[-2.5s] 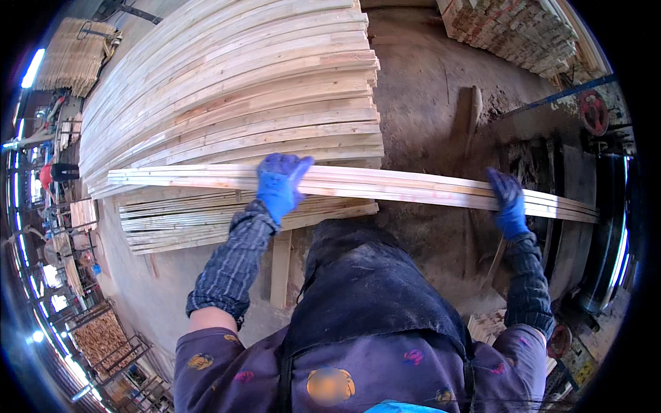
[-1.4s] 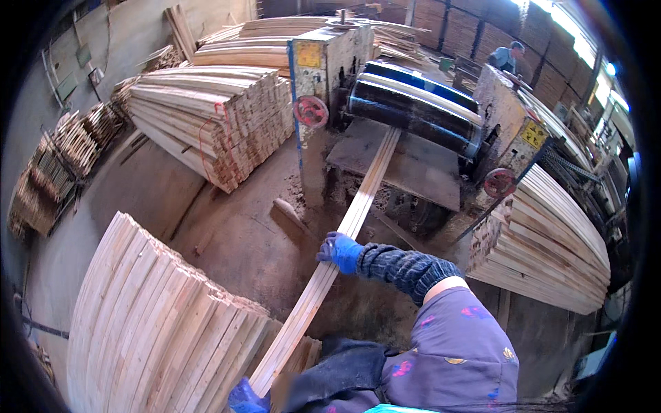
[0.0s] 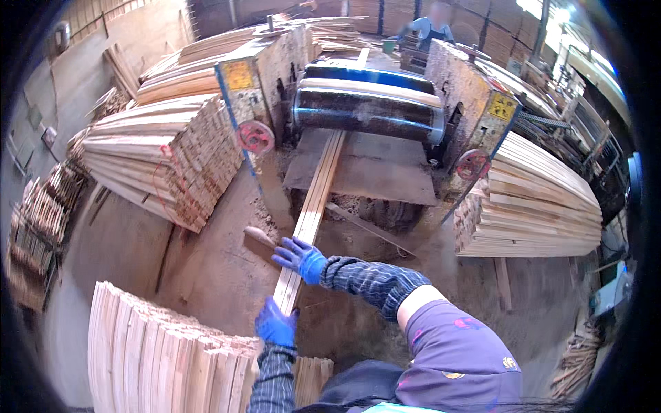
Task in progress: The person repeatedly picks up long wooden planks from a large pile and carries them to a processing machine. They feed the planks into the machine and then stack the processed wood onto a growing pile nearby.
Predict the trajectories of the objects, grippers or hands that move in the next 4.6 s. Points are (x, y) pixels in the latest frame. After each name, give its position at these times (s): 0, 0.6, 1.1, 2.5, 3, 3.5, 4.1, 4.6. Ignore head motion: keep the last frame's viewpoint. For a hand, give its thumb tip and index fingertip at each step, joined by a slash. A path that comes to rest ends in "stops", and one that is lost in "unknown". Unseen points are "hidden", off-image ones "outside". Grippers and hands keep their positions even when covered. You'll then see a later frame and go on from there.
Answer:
bundle of long pale wooden planks: (309, 222) (335, 192) hidden hidden hidden hidden hidden hidden
bundle of long pale wooden planks: hidden hidden outside outside outside outside (334, 392) (318, 375)
left hand: (293, 314)/(269, 306) (305, 345)/(287, 342) (352, 406)/(356, 406) outside/(327, 402) (335, 409)/(329, 404) outside outside (319, 411)/(290, 401)
right hand: (292, 270)/(270, 259) (317, 194)/(309, 192) (336, 293)/(333, 291) (327, 373)/(327, 374) outside (315, 299)/(290, 303) (351, 300)/(338, 304) (347, 304)/(315, 308)

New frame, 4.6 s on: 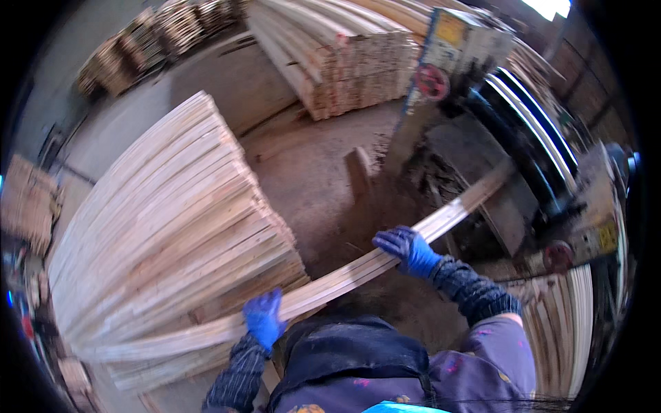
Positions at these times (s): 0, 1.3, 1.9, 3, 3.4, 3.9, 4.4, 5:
bundle of long pale wooden planks: (325, 289) (269, 316) (265, 323) (330, 323) hidden hidden hidden hidden
bundle of long pale wooden planks: hidden hidden hidden (231, 346) (231, 346) (231, 346) (254, 349) (254, 351)
left hand: (285, 320)/(277, 291) (235, 342)/(218, 315) (223, 352)/(205, 323) (264, 331)/(263, 324) (276, 342)/(277, 342) (256, 336)/(266, 339) (263, 348)/(270, 346) (267, 350)/(267, 349)
right hand: (397, 261)/(376, 239) (393, 253)/(373, 233) (365, 286)/(341, 263) (320, 293)/(313, 287) (329, 290)/(328, 286) (328, 291)/(334, 291) (331, 295)/(338, 293) (337, 298)/(340, 300)

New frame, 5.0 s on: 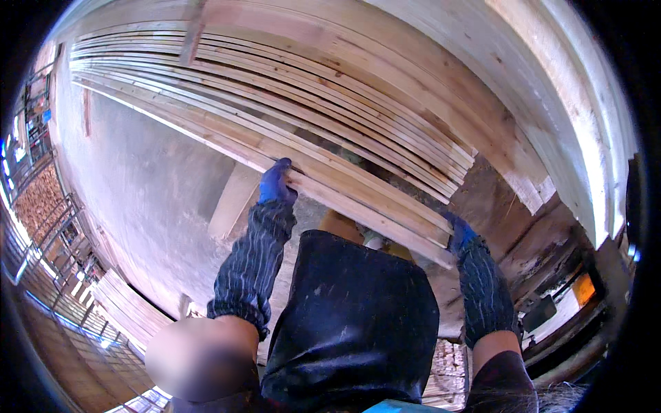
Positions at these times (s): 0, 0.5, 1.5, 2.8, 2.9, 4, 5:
bundle of long pale wooden planks: (263, 152) (178, 167) hidden hidden hidden hidden hidden
left hand: (284, 164)/(286, 159) (234, 172)/(251, 165) (192, 293)/(123, 202) unknown
right hand: (443, 218)/(438, 216) (461, 290)/(453, 282) outside unknown

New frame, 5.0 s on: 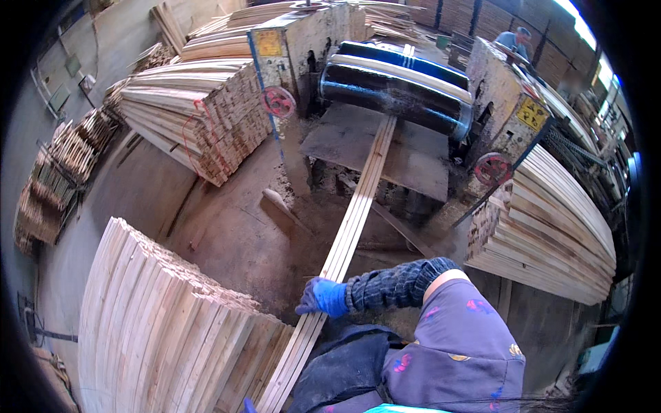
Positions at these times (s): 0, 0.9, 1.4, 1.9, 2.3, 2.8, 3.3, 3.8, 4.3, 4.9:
bundle of long pale wooden planks: (339, 258) (330, 245) (310, 269) hidden hidden hidden hidden hidden hidden hidden
bundle of long pale wooden planks: hidden hidden outside outside (271, 398) outside outside outside outside (333, 308)
left hand: (243, 408)/(234, 410) (297, 364)/(267, 348) (314, 403)/(309, 408) (317, 382)/(315, 384) (294, 381)/(298, 377) outside/(296, 406) (304, 402)/(304, 387) outside outside outside
right hand: (310, 308)/(302, 309) (302, 332)/(271, 334) (311, 340)/(284, 334) (324, 330)/(326, 325) (302, 326)/(309, 324) (328, 358)/(336, 354) outside (294, 376)/(266, 374) (357, 312)/(326, 307) (331, 301)/(309, 296)

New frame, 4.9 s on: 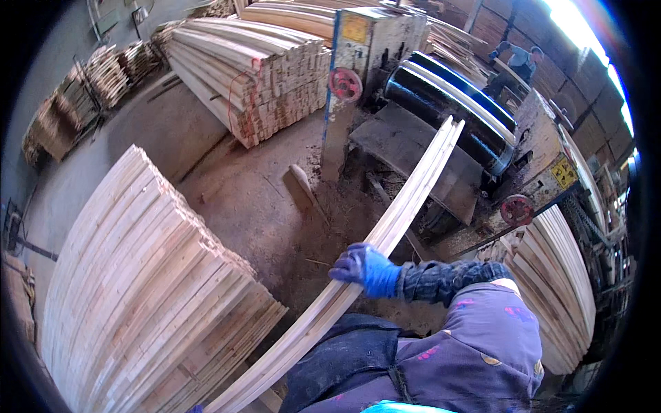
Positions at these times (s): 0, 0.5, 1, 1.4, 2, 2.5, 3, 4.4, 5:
bundle of long pale wooden planks: (339, 294) (357, 259) (353, 263) (356, 249) (360, 253) (355, 238) (374, 239) (365, 216) hidden
bundle of long pale wooden planks: hidden hidden hidden hidden hidden hidden hidden (209, 375) (234, 370)
left hand: outside/(199, 407) (228, 405)/(203, 387) (306, 333)/(284, 308) (255, 367)/(228, 352) (300, 333)/(276, 320) (233, 381)/(212, 371) (260, 370)/(236, 354) (279, 385)/(275, 384) (287, 377)/(284, 378)
right hand: (352, 284)/(333, 273) (373, 235)/(356, 221) (333, 264)/(316, 260) (373, 215)/(357, 207) (303, 330)/(271, 322) (335, 266)/(315, 258) (312, 318)/(282, 314) (285, 338)/(288, 329) (287, 300)/(291, 296)

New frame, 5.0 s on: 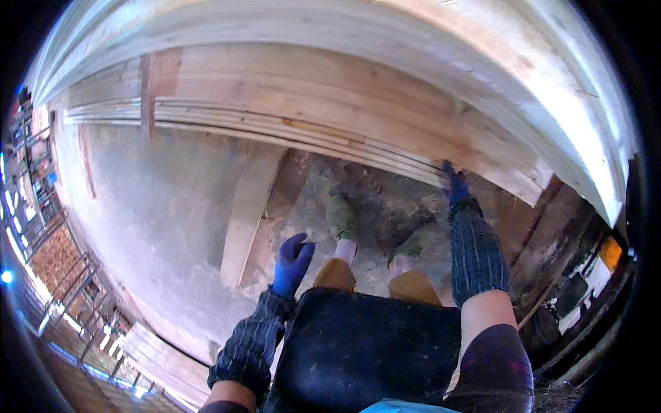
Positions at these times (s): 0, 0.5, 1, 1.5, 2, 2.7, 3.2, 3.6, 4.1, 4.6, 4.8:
bundle of long pale wooden planks: (253, 128) (217, 194) (143, 241) (121, 217) (111, 275) (424, 349) (541, 321) (548, 306) (563, 277) (536, 292) (516, 321)
left hand: (309, 247)/(303, 235) (236, 225)/(267, 197) (166, 304)/(192, 264) (375, 408)/(420, 382) (181, 359)/(85, 319) (217, 322)/(198, 298) outside unknown
right hand: (444, 162)/(446, 159) (439, 291)/(437, 273) (473, 378)/(457, 361) (149, 347)/(105, 258) unknown

